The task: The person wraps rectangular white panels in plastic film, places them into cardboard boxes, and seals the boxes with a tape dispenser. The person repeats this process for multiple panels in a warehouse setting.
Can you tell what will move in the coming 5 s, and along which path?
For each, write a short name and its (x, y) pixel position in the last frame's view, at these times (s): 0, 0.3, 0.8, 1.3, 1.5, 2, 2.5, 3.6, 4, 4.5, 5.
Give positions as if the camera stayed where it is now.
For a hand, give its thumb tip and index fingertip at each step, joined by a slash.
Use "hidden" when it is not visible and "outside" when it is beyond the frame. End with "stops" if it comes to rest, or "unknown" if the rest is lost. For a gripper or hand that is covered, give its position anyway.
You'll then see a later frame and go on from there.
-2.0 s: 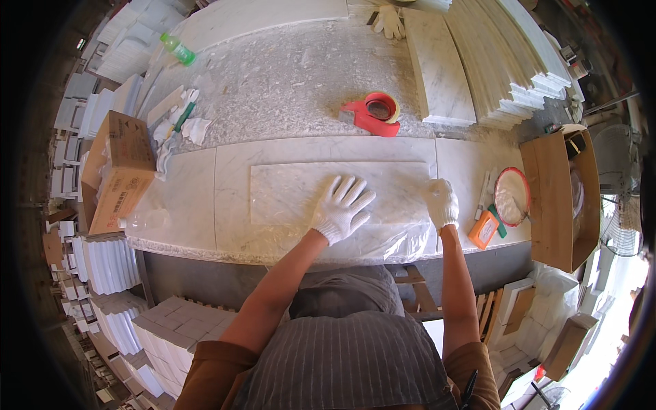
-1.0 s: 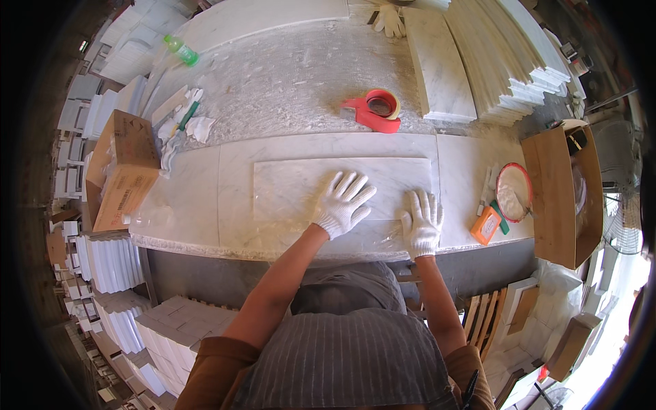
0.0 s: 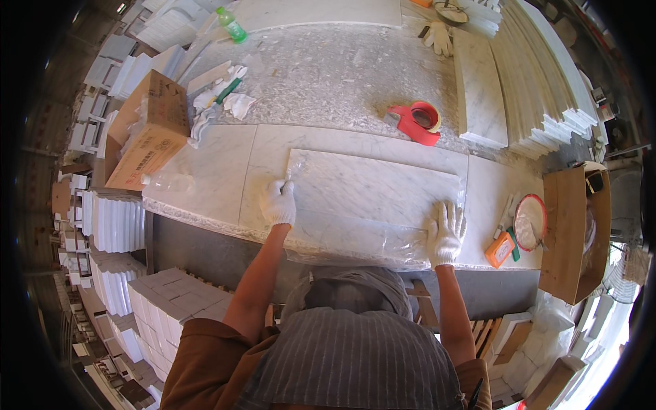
clear plastic film: (364, 220) (363, 222) (362, 222) (367, 221) (368, 222) (364, 226) (365, 222) (370, 212) (381, 223) stops
left hand: (291, 184)/(285, 185) (281, 178)/(277, 182) (281, 182)/(274, 181) (382, 222)/(390, 203) (380, 224)/(389, 204) (379, 225)/(386, 204) (373, 255)/(384, 232) (463, 169)/(474, 155) (494, 152)/(500, 149) (471, 95)/(455, 79) (483, 83)/(472, 86)
right hand: (433, 221)/(444, 204) (427, 221)/(438, 204) (425, 224)/(437, 206) (437, 220)/(449, 202) (440, 214)/(448, 195) (434, 209)/(445, 192) (439, 210)/(451, 191) (432, 213)/(446, 195) stops

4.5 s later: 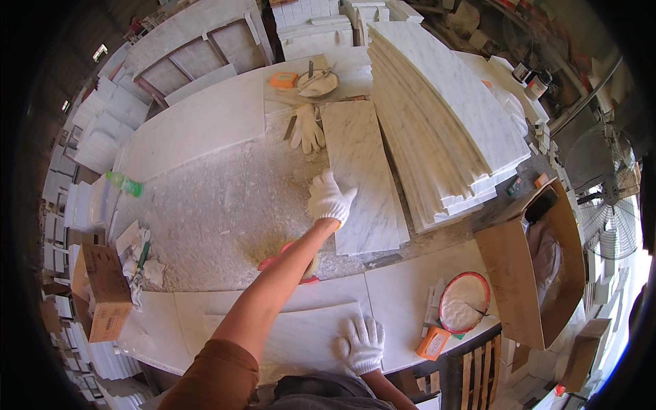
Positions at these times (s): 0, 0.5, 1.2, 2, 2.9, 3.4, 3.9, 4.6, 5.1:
white marble panel: (363, 176) (365, 174) (262, 274) (284, 337) (287, 330) (292, 332) (288, 339) stops
white marble panel: hidden hidden (367, 174) (367, 174) (367, 174) (367, 174) (363, 172) (346, 199) (294, 358)
left hand: (355, 191)/(332, 179) (362, 175)/(356, 176) (225, 334)/(225, 318) (257, 356)/(269, 355) (224, 333)/(217, 327) (229, 324)/(207, 314) (366, 245)/(341, 221) (331, 238)/(331, 237) (213, 339)/(227, 338)
right hand: (343, 339)/(350, 323) (344, 341)/(352, 324) (348, 337)/(359, 316) (376, 324)/(378, 305) (365, 330)/(370, 318) (377, 313)/(383, 298) (396, 238)/(407, 230) (387, 236)/(381, 227) (354, 359)/(346, 338)

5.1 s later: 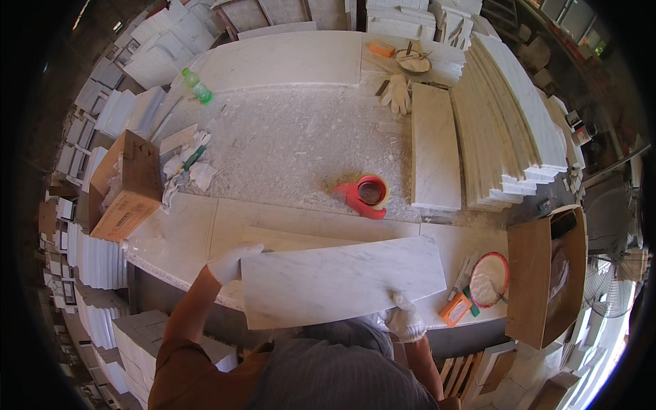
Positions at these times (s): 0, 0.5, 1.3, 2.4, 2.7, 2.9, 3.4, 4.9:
clear plastic film: (334, 300) (334, 300) (334, 300) (311, 314) (306, 316) (318, 268) (319, 245) (310, 236)
white marble panel: (343, 282) (326, 265) (327, 262) (333, 267) stops
left hand: (258, 248)/(270, 252) (251, 238)/(251, 230) (256, 246)/(249, 246) (237, 287)/(241, 286) (234, 274)/(243, 271) (236, 223)/(244, 217) (285, 266)/(284, 248) (318, 249)/(317, 230)
right hand: (397, 297)/(388, 280) (355, 290)/(351, 277) (401, 273)/(415, 263) (393, 314)/(395, 311) (405, 306)/(390, 311) (414, 257)/(412, 245) (381, 280)/(385, 262) (374, 267)/(377, 247)

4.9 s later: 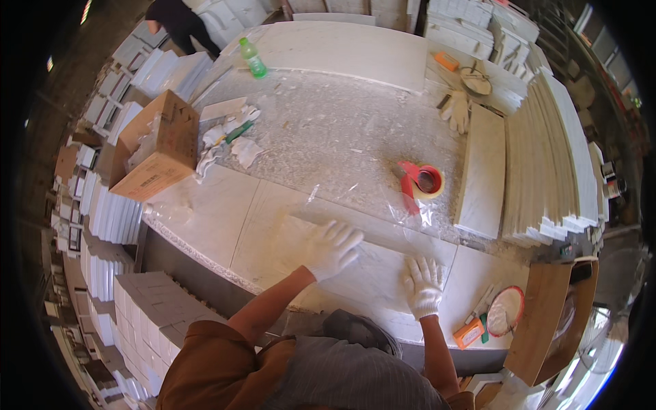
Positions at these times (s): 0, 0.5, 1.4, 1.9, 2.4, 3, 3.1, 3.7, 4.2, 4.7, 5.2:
clear plastic film: (359, 241) (388, 247) (399, 262) (406, 250) (393, 248) (377, 257) (369, 255) (380, 228) stops
white marble panel: (483, 171) (483, 171) (477, 168) (470, 170) (477, 172) (422, 210) (406, 242) (360, 271) (358, 270) (366, 273) (366, 273)
white marble panel: hidden hidden hidden (524, 194) (524, 194) (524, 194) (524, 194) (524, 194) (524, 194) (502, 175) (502, 170)
left hand: (358, 253)/(360, 233) (396, 233)/(400, 215) (476, 237)/(480, 228) (465, 176)/(447, 157) (481, 176)/(480, 177) (350, 242)/(348, 223) (335, 257)/(343, 242) (333, 286)/(351, 285) (336, 297)/(354, 284) (452, 249)/(450, 229) (473, 215)/(454, 212)
right hand: (406, 279)/(412, 260) (429, 267)/(437, 256) (425, 269)/(433, 258) (426, 268)/(434, 258) (426, 265)/(433, 255) (434, 263)/(436, 256) (437, 262)/(438, 256) (445, 257)/(442, 255) (441, 263)/(441, 258) (481, 232)/(494, 228) (482, 227)/(488, 228)

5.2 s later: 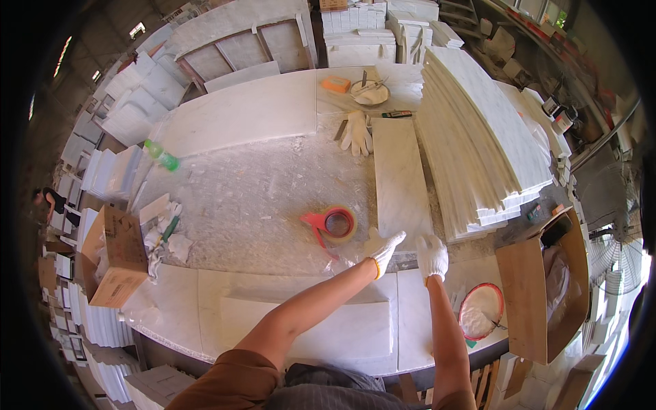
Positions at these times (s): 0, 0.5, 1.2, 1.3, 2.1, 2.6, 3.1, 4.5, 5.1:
clear plastic film: (297, 284) (297, 284) (297, 284) (297, 284) (297, 284) (297, 284) (294, 285) (297, 346) (295, 349)
white marble panel: (401, 182) (380, 193) (289, 340) (289, 338) (303, 328) stops
left hand: (403, 232)/(386, 233) (367, 229)/(367, 230) (228, 308)/(229, 302) (232, 302)/(230, 295) (232, 307)/(219, 293) (230, 308)/(223, 297) (244, 281)/(236, 278) (305, 331)/(310, 316) (362, 368)/(375, 359)
right hand: (419, 238)/(428, 235) (416, 220)/(405, 212) (335, 357)/(326, 346) (334, 352)/(324, 340) (408, 324)/(417, 313) (376, 328)/(402, 313) (366, 279)/(381, 265) (389, 353)/(385, 352) (358, 324)/(364, 304)

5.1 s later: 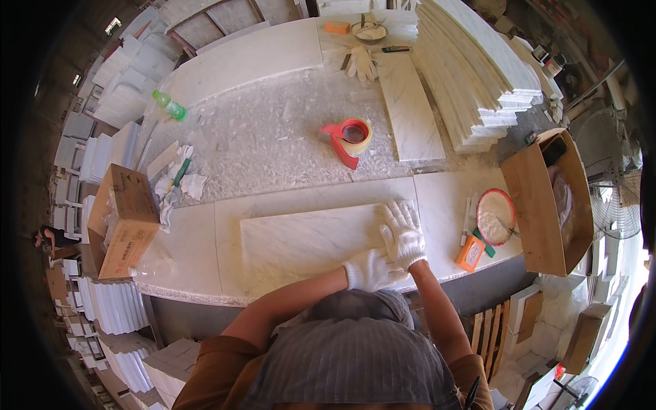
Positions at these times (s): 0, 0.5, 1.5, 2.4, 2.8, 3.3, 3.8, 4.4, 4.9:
clear plastic film: (328, 251) (327, 251) (332, 248) (321, 252) (339, 245) (346, 239) (362, 220) (366, 220) (360, 221)
white marble panel: (410, 107) (410, 107) (410, 107) (410, 107) (410, 107) (410, 107) (407, 110) (398, 112) (394, 114)
left hand: (392, 282)/(403, 271) (393, 284)/(406, 277) (395, 281)/(407, 271) (242, 248)/(229, 240) (274, 216)/(260, 200) (416, 169)/(420, 156) (419, 115)/(428, 114) (423, 121)/(423, 125) (396, 99)/(389, 93)
right hand: (385, 229)/(389, 208) (410, 222)/(419, 211) (425, 212)/(426, 206) (408, 240)/(412, 219) (404, 241)/(410, 220) (399, 244)/(406, 224) (396, 250)/(402, 231) stops

